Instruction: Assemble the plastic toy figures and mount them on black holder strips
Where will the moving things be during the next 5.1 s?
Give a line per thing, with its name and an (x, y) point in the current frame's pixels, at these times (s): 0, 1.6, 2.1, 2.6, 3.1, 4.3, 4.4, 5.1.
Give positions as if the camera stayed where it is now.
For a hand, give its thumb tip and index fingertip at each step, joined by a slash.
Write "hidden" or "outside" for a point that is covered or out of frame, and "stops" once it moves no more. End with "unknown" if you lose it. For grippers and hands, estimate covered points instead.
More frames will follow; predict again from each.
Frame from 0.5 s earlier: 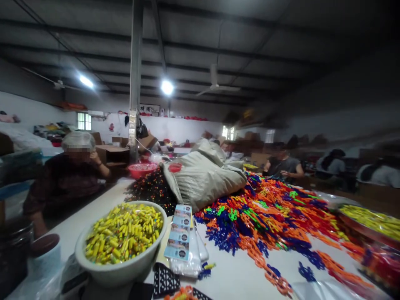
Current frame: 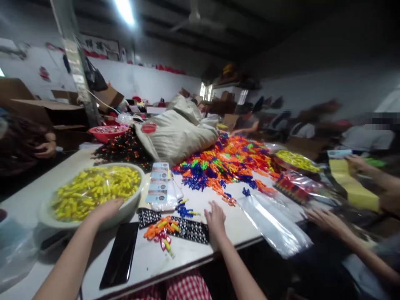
orange plastic toy figure: (229, 199) (229, 199) (221, 229) (222, 224) (203, 253) (173, 296) (174, 298) outside
blue plastic toy figure: (227, 195) (227, 195) (214, 224) (217, 221) (194, 251) outside outside outside
yellow-capped candy tube: hidden (215, 242) hidden hidden hidden (185, 294) (185, 299) outside
right hand: (206, 210)/(208, 203) (207, 239)/(204, 237) (218, 234)/(220, 225) (216, 230)/(221, 229) (200, 256)/(197, 250) (186, 298)/(185, 278) outside/(184, 289) (182, 299)/(190, 295)

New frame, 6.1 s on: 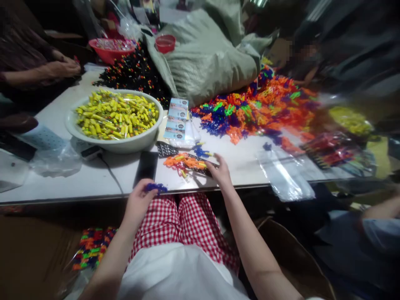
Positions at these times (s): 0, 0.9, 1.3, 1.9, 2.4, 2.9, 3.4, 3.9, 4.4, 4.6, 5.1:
blue plastic toy figure: (155, 188) (156, 188) (156, 187) (179, 210) (181, 209) (182, 205) (184, 169) stops
orange plastic toy figure: hidden hidden hidden hidden hidden hidden hidden (232, 149) (232, 171) (239, 179) (198, 191)
yellow-capped candy tube: hidden (153, 137) (176, 185) (189, 204) (187, 204) (190, 200) (194, 175) stops
yellow-capped candy tube: hidden hidden hidden hidden hidden hidden hidden hidden hidden (133, 116) (204, 185)
right hand: (206, 162)/(211, 155) (144, 133)/(148, 132) (177, 183)/(178, 182) (203, 203)/(197, 200) (195, 201)/(189, 201) (202, 200)/(203, 203) (216, 149)/(222, 142) (231, 152)/(231, 151) (238, 174)/(237, 173) (246, 178)/(247, 178) (204, 185)/(199, 184)

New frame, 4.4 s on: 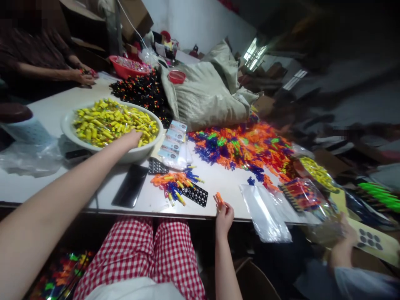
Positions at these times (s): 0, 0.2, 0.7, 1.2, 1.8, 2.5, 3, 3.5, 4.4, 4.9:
orange plastic toy figure: (219, 200) (224, 209) (183, 218) (169, 218) (180, 230) (167, 221) (164, 219) (124, 218) (108, 223) (112, 224)
yellow-capped candy tube: hidden (136, 128) (190, 211) (207, 214) (189, 218) (180, 224) (176, 222) (141, 225) (126, 229) (129, 232)
left hand: (142, 134)/(139, 136) (137, 134)/(139, 129) (181, 217)/(178, 210) (171, 219)/(164, 221) (178, 245)/(180, 218) (170, 217)/(166, 212) (167, 216)/(161, 213) (128, 218)/(122, 214) (109, 220)/(105, 217) (115, 222)/(109, 218)
right hand: (224, 204)/(223, 203) (231, 210)/(231, 210) (190, 211)/(185, 209) (204, 218)/(201, 210) (184, 222)/(184, 216) (181, 226)/(182, 221) (181, 223)/(181, 221) (156, 206)/(154, 192) (119, 198)/(144, 176) (122, 196)/(145, 176)

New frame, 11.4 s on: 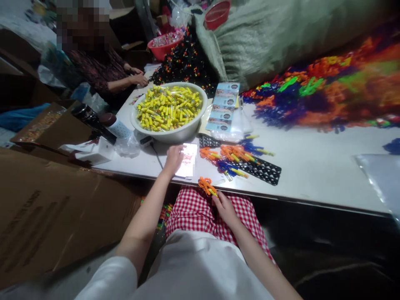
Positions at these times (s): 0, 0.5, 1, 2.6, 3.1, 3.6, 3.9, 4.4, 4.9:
orange plastic toy figure: (206, 186) (206, 187) (205, 187) (198, 189) stops
yellow-capped candy tube: (214, 193) (214, 194) (212, 193) (208, 196) stops

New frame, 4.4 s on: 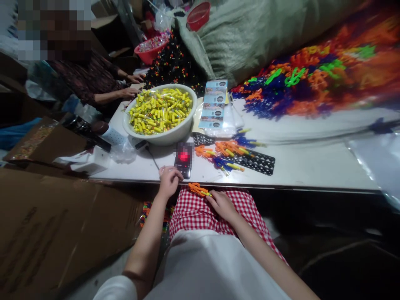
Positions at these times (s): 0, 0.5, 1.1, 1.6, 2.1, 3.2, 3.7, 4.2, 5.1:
orange plastic toy figure: (196, 189) (196, 189) (196, 188) (195, 189) (196, 190) (226, 159) (220, 155) (220, 155) hidden
orange plastic toy figure: hidden hidden hidden hidden hidden hidden (325, 103) (333, 111) (278, 175)
yellow-capped candy tube: (207, 194) (206, 194) (207, 192) (205, 194) (206, 195) (237, 163) (231, 152) (231, 152) hidden
yellow-capped candy tube: hidden hidden hidden hidden hidden hidden hidden (169, 125) (279, 167)
left hand: (176, 177)/(181, 179) (172, 172)/(172, 165) (188, 147)/(192, 148) (165, 168)/(168, 169) (168, 172)/(171, 170) (170, 168)/(170, 168) (173, 124)/(172, 121) (172, 127)/(169, 123) (274, 163)/(257, 159)
right hand: (207, 196)/(207, 197) (207, 194)/(208, 197) (209, 195)/(208, 196) (206, 195)/(206, 197) (205, 196)/(206, 197) (242, 161)/(239, 154) (309, 115)/(320, 104) (339, 117)/(333, 114) (280, 171)/(278, 157)

